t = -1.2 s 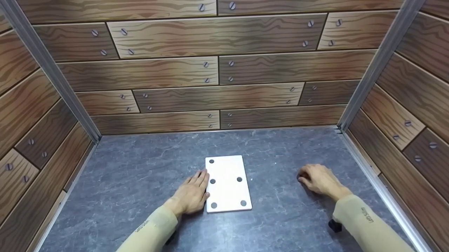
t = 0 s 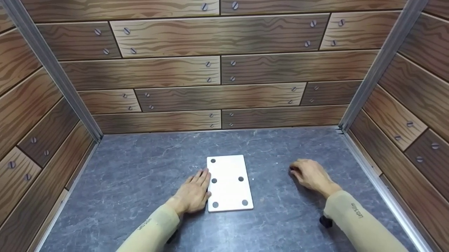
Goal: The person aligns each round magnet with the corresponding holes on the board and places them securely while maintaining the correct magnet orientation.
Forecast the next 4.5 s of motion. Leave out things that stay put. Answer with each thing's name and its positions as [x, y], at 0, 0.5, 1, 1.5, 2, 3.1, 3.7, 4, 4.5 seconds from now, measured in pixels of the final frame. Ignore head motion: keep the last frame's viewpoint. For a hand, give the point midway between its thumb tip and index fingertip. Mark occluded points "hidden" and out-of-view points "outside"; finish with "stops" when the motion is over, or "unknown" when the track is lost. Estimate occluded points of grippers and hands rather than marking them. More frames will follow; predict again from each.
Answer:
small black round magnet: [291, 169] [286, 168] [278, 167] [271, 163] [266, 162] [253, 163] [247, 161] [245, 160] [242, 159]
right hand: [295, 171] [290, 171] [283, 169] [275, 166] [270, 165] [256, 165] [251, 164] [249, 164] [247, 162]

